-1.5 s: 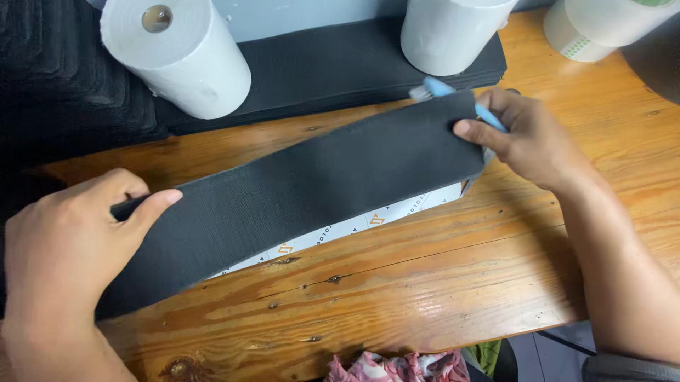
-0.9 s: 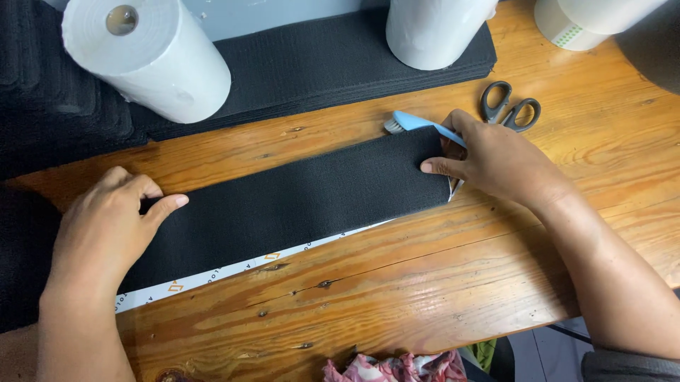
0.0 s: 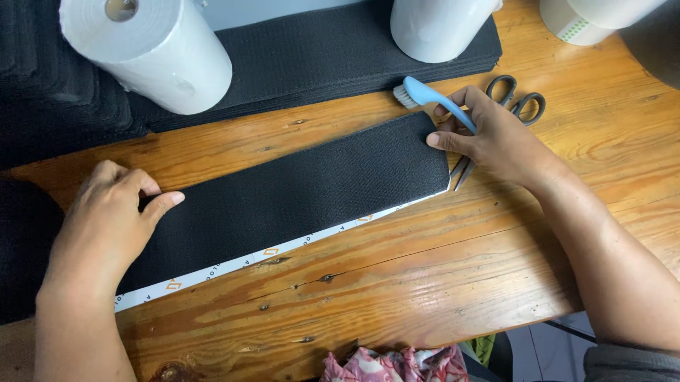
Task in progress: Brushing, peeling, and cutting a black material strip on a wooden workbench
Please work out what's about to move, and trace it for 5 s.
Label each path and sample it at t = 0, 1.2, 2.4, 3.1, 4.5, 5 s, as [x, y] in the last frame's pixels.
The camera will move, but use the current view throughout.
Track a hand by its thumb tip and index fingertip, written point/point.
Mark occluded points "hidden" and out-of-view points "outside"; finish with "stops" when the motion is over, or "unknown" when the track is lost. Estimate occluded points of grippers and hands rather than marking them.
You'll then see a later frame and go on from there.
black fabric strip: [266, 204] [253, 212] [248, 226] [249, 226] [250, 222] [254, 210]
light blue brush: [438, 101] [431, 102] [425, 101] [421, 102] [428, 103] [430, 101]
left hand: [178, 199]/[152, 199] [371, 216]/[366, 150] [375, 226]/[360, 166] [374, 222]/[361, 164] [372, 218]/[365, 160] [361, 211]/[354, 146]
right hand: [430, 138]/[441, 120] [424, 148]/[439, 122] [416, 147]/[435, 126] [418, 142]/[429, 127] [427, 141]/[439, 122] [430, 134]/[444, 116]

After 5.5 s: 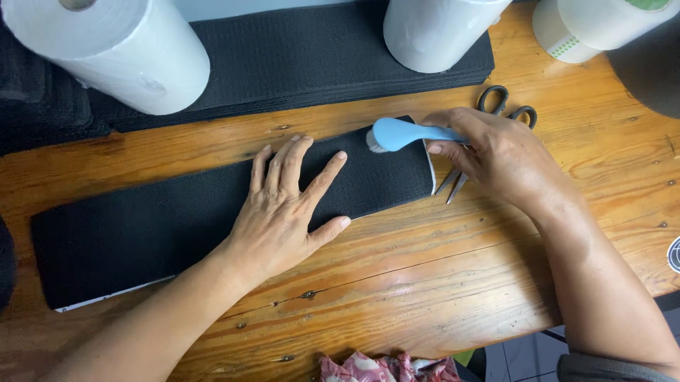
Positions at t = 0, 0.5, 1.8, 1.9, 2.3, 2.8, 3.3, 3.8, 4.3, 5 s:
light blue brush: [416, 133] [398, 186] [410, 160] [393, 193] [406, 159] [414, 140] [404, 87] [364, 22] outside outside
left hand: [346, 218]/[343, 153] [346, 220]/[342, 153] [346, 220]/[342, 153] [346, 220]/[341, 155] [346, 220]/[341, 154] [346, 220]/[341, 154] [349, 222]/[340, 156] [372, 264]/[368, 197] stops
right hand: [434, 150]/[429, 123] [411, 195]/[396, 181] [421, 167]/[409, 153] [402, 204]/[390, 187] [414, 168]/[404, 151] [437, 150]/[424, 133] [427, 110]/[420, 79] [371, 50]/[368, 16] [429, 8]/outside [373, 6]/outside

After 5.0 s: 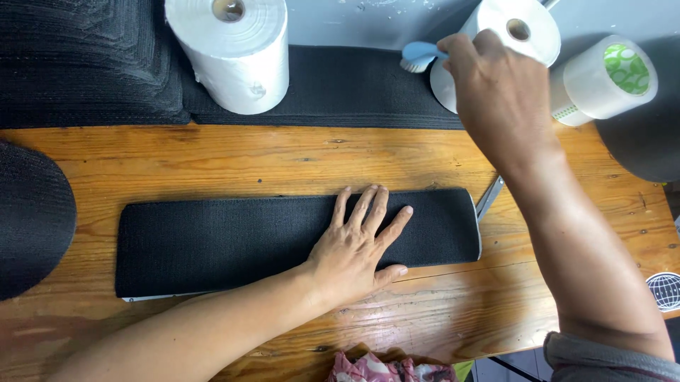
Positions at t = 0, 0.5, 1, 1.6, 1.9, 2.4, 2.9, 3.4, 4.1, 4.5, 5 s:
light blue brush: [436, 53] [412, 22] [388, 34] [384, 40] [388, 24] [432, 112] [460, 118] [469, 207] [500, 305] [505, 207] [459, 153]
left hand: [407, 270]/[410, 209] [407, 270]/[409, 209] [405, 271]/[408, 208] [406, 270]/[410, 207] [406, 271]/[410, 208] [401, 272]/[409, 213] [372, 250]/[381, 190] [374, 223]/[379, 164] [374, 220]/[381, 162] [379, 224]/[386, 168] [380, 235]/[392, 176]
right hand: [445, 61]/[449, 46] [403, 78]/[427, 54] [398, 68]/[411, 47] [398, 59]/[406, 52] [401, 56]/[411, 40] [434, 156]/[446, 136] [457, 158]/[468, 143] [475, 237]/[488, 236] [514, 291]/[543, 314] [536, 206]/[529, 223] [469, 155]/[471, 148]

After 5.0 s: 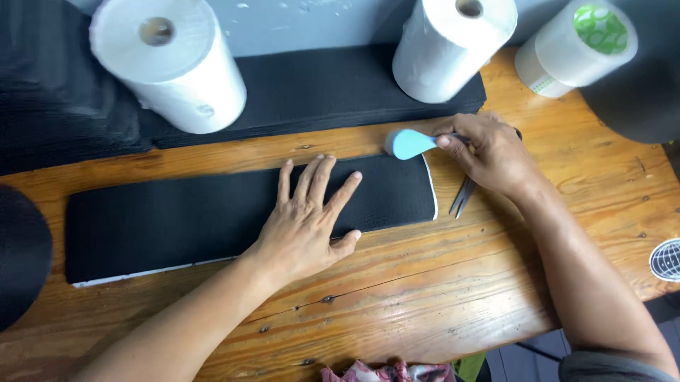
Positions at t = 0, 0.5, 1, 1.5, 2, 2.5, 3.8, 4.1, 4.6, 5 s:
black fabric strip: [248, 214] [248, 214] [248, 214] [248, 214] [248, 214] [248, 221] [231, 225] [226, 225] stops
light blue brush: [427, 142] [439, 146] [435, 152] [423, 177] [464, 122] [456, 130] [456, 136] [450, 141] stops
left hand: [354, 237]/[358, 176] [358, 234]/[361, 170] [357, 234]/[361, 172] [356, 234]/[360, 172] [357, 235]/[362, 171] [360, 221]/[345, 158] [313, 169]/[292, 151] [304, 161]/[280, 144] stops
right hand: [437, 144]/[439, 136] [446, 144]/[449, 140] [439, 147]/[444, 144] [423, 176]/[428, 168] [474, 112]/[482, 121] [464, 122]/[471, 128] [458, 129]/[465, 132] [455, 131]/[461, 135] [454, 128]/[456, 136] [448, 140]/[453, 131]

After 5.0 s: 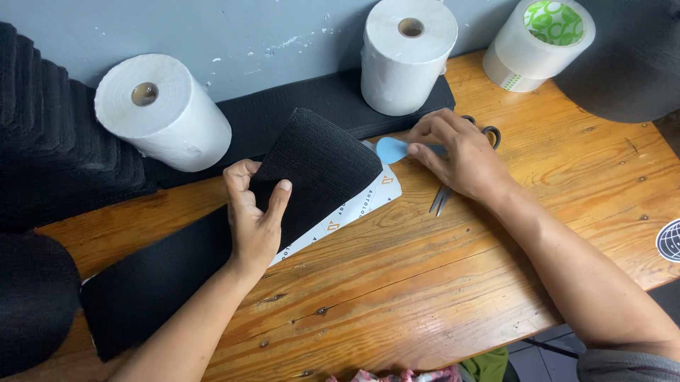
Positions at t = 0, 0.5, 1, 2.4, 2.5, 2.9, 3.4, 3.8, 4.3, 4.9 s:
black fabric strip: [223, 246] [301, 223] [381, 286] [344, 292] [346, 292] [342, 291] [338, 291] [338, 291] [343, 294] [364, 303]
light blue brush: [409, 150] [372, 195] stops
black-handled scissors: [452, 178] [452, 178] [452, 178] [460, 160] [457, 161] [452, 163] [451, 177] [480, 142] [449, 127] [361, 200]
left hand: [282, 183]/[258, 172] [310, 197]/[278, 149] [315, 268]/[320, 236] [296, 211]/[289, 195] [296, 210]/[289, 198] [293, 210]/[284, 205] [288, 209]/[282, 189] [285, 212]/[276, 187] [294, 222]/[289, 197] [328, 234]/[327, 223]
right hand: [410, 147]/[416, 138] [418, 147]/[407, 138] [407, 170]/[402, 167] [494, 143]/[465, 138] [492, 148]/[461, 137] [499, 159]/[451, 138] [482, 167]/[465, 150] [509, 141]/[495, 132] [420, 165]/[410, 168] [370, 226]/[371, 217]

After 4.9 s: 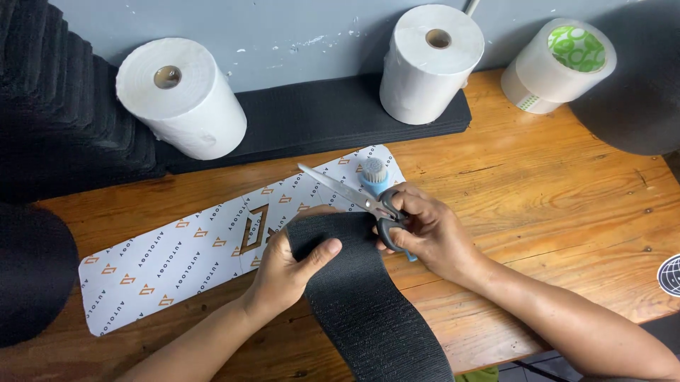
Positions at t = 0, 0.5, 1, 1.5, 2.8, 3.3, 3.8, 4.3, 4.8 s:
black fabric strip: [367, 310] [345, 298] [340, 297] [341, 299] [341, 300] [342, 301] stops
left hand: [337, 237]/[337, 225] [305, 214]/[312, 210] [309, 215]/[314, 211] [310, 218]/[316, 218] [314, 224]/[318, 211] stops
right hand: [379, 232]/[381, 224] [373, 261]/[392, 230] [372, 269]/[394, 234] [369, 269]/[393, 237] [373, 268]/[396, 237] [373, 269]/[396, 237] [374, 270]/[396, 236] stops

